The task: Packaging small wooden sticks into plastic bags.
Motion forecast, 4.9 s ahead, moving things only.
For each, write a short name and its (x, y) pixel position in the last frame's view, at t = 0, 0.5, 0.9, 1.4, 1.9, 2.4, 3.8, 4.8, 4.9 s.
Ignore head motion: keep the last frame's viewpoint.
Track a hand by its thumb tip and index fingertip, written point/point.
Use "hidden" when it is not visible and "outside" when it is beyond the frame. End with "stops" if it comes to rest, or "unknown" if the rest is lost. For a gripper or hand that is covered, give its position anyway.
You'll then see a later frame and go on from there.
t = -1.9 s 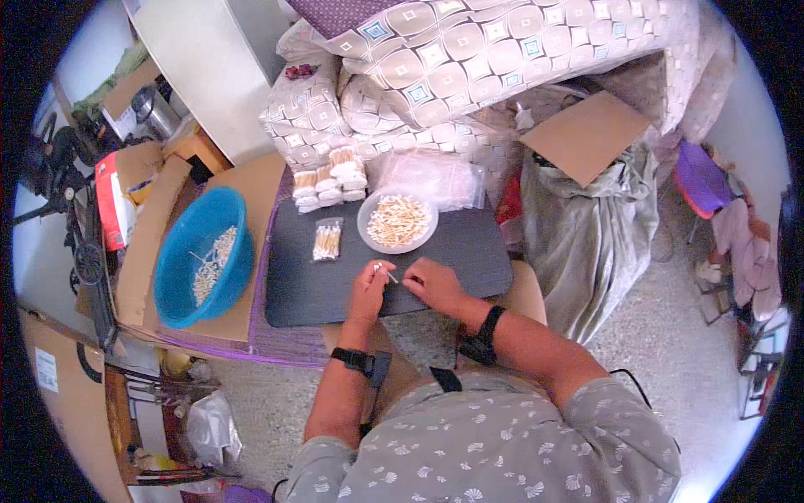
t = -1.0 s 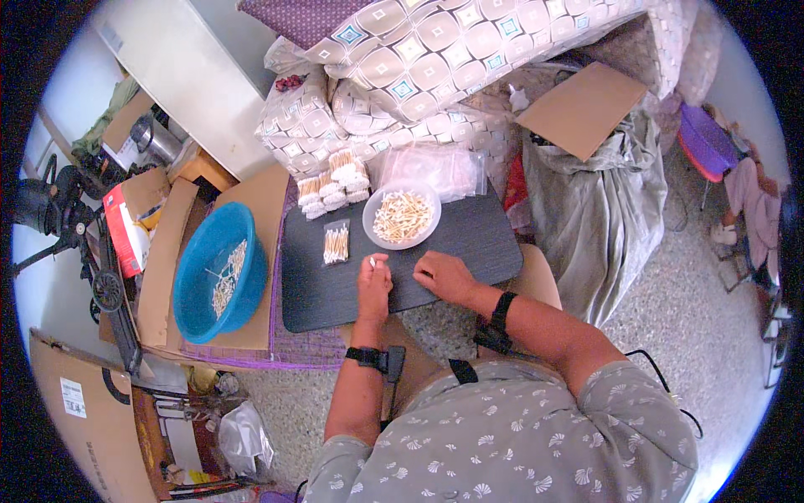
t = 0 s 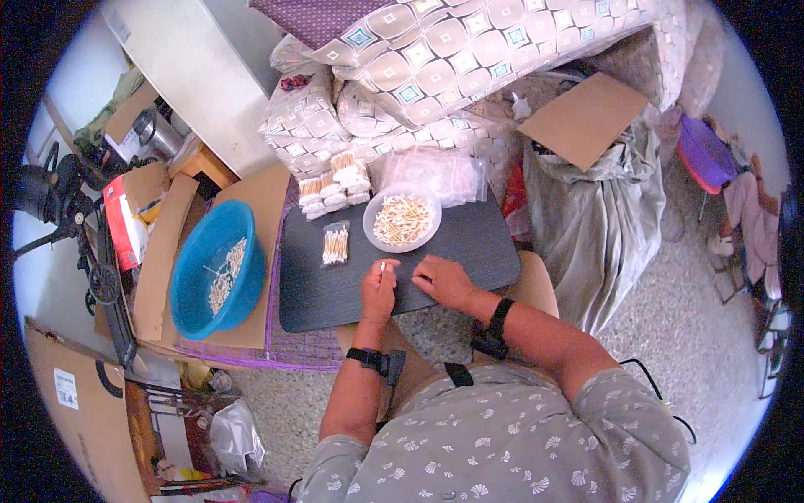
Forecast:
wooden cotton swab: hidden hidden hidden hidden hidden hidden (419, 205) (415, 258) (415, 259)
right hand: (416, 282)/(421, 277) (415, 277)/(420, 272) (415, 276)/(419, 273) (413, 277)/(417, 274) (414, 278)/(417, 274) (418, 280)/(422, 276) (417, 212)/(417, 207) (432, 259)/(430, 260) (431, 261)/(429, 262)

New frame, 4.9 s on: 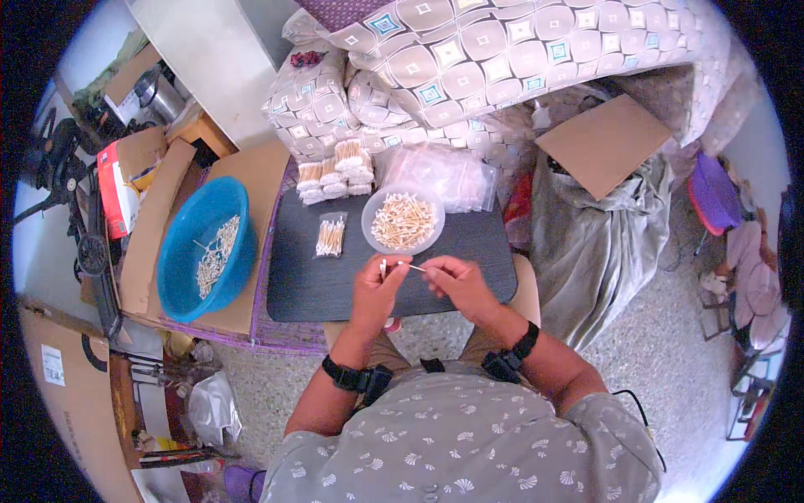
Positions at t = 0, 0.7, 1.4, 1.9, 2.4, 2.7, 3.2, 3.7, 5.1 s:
small bunch of cotton swabs: (383, 267) (390, 270) (386, 265) (396, 270) (402, 267) (405, 264) (377, 258) (375, 267) (381, 268)
left hand: (403, 267)/(404, 262) (407, 270)/(411, 271) (406, 267)/(410, 265) (416, 270)/(422, 269) (415, 272)/(419, 276) (413, 269)/(420, 277) (383, 261)/(397, 268) (380, 268)/(380, 268) (381, 271)/(382, 270)
right hand: (430, 271)/(427, 271) (432, 262)/(433, 260) (424, 274)/(427, 273) (420, 285)/(426, 280) (420, 285)/(422, 273) (420, 285)/(422, 272) (437, 274)/(437, 267) (448, 227)/(446, 216) (695, 367)/(690, 405)

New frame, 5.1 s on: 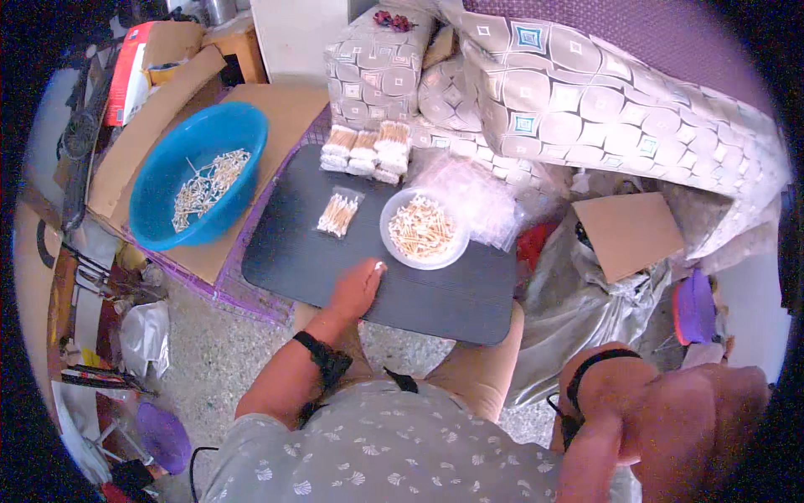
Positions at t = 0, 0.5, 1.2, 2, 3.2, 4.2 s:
small bunch of cotton swabs: (379, 267) (381, 267) (382, 265) (370, 256) (405, 297) (391, 295)
wooden cotton swab: hidden hidden (449, 217) (436, 274) (439, 311) (416, 304)
left hand: (379, 270)/(379, 269) (382, 269)/(382, 268) (382, 268)/(382, 267) (382, 262)/(387, 261) (423, 308)/(429, 306) (413, 305)/(420, 303)
right hand: (706, 464)/(695, 486) (468, 213)/(467, 201) (453, 223)/(455, 213) (437, 288)/(435, 282) (440, 317)/(447, 315) (416, 324)/(423, 319)

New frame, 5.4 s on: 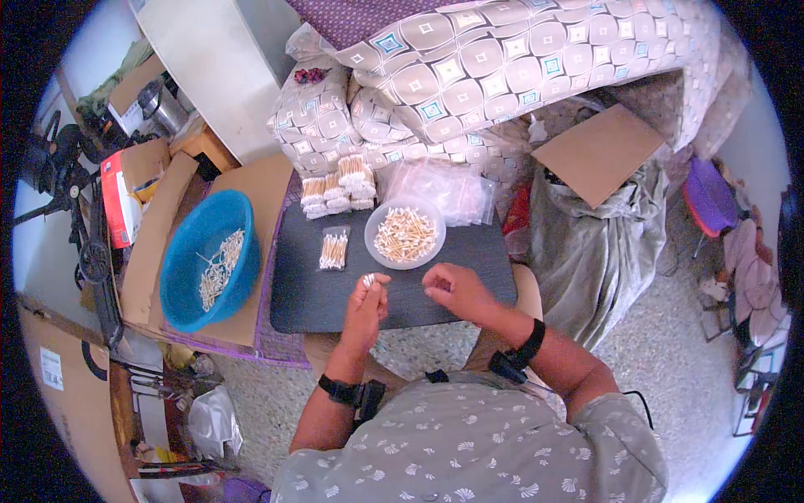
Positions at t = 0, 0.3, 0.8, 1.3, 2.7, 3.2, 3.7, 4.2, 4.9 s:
small bunch of cotton swabs: (369, 280) (371, 285) (376, 287) (375, 287) (380, 290) (383, 290) (390, 291) (392, 290) (383, 286)
wooden cotton swab: hidden hidden hidden (422, 228) (413, 289) (423, 284) (424, 280) (408, 288) hidden
left hand: (376, 282)/(387, 285) (373, 285)/(377, 283) (377, 288)/(381, 286) (377, 290)/(380, 286) (401, 289)/(402, 285) (400, 288)/(406, 291) (412, 294)/(412, 297) (412, 290)/(419, 289) (391, 281)/(403, 291)
right hand: (429, 292)/(429, 285) (436, 257)/(434, 244) (429, 237)/(431, 237) (430, 237)/(432, 234) (426, 295)/(427, 297) (429, 288)/(432, 286) (422, 294)/(425, 293) (419, 305)/(425, 301) (423, 302)/(423, 294)

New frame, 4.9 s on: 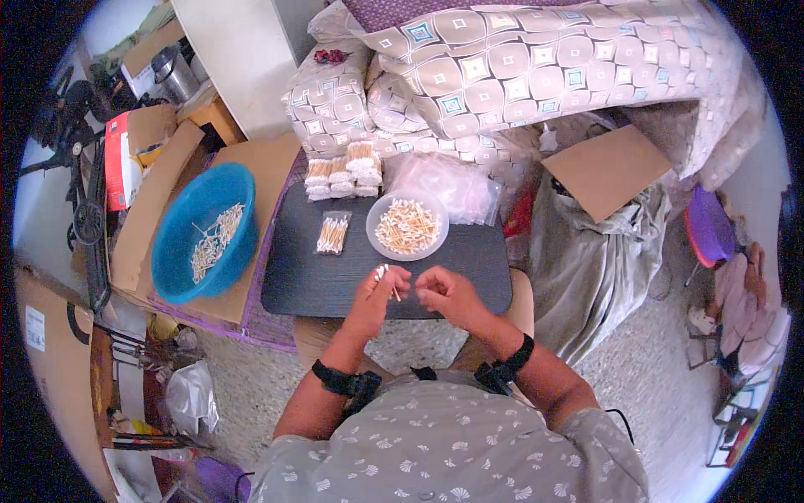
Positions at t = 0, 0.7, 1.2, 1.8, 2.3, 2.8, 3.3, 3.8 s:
small bunch of cotton swabs: (382, 274) (374, 276) (379, 275) (374, 275) (385, 264) (383, 267) (388, 272) (404, 275)
wooden cotton swab: hidden hidden (420, 212) (426, 231) (419, 259) (423, 264) (417, 277) hidden
left hand: (390, 270)/(401, 282) (377, 274)/(379, 272) (378, 275)/(380, 274) (378, 273)/(377, 272) (399, 262)/(408, 270) (403, 269)/(406, 270) (409, 273)/(412, 270) (417, 277)/(424, 282)
right hand: (419, 296)/(421, 287) (433, 222)/(433, 211) (420, 218)/(426, 211) (431, 227)/(432, 226) (431, 259)/(433, 257) (431, 270)/(432, 265) (426, 287)/(428, 285) (417, 292)/(424, 292)

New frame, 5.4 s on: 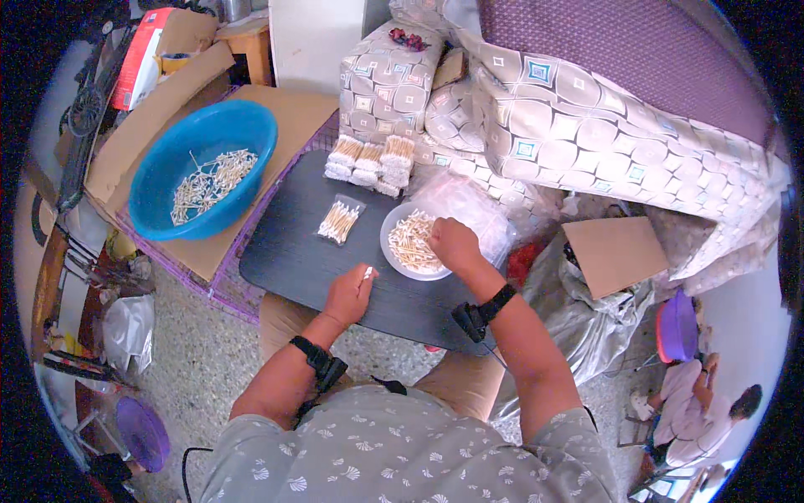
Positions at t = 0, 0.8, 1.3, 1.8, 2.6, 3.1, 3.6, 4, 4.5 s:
small bunch of cotton swabs: (368, 273) (364, 267) (388, 288) (383, 289) (381, 289) (387, 292) (388, 292) (393, 286) (396, 287)
wooden cotton swab: (431, 236) (425, 279) (410, 299) (405, 300) (403, 299) (422, 297) (416, 292) (408, 288) hidden
left hand: (371, 276)/(371, 275) (370, 269)/(369, 268) (406, 294)/(408, 294) (402, 298)/(404, 296) (403, 298)/(403, 295) (403, 299)/(403, 302) (406, 303)/(404, 302) (411, 293)/(418, 288) (410, 290)/(420, 290)
right hand: (434, 237)/(440, 233) (428, 274)/(429, 272) (411, 307)/(411, 303) (403, 312)/(406, 307) (400, 311)/(408, 309) (416, 302)/(418, 302) (413, 302)/(416, 301) (409, 306)/(414, 302) (406, 306)/(412, 304)

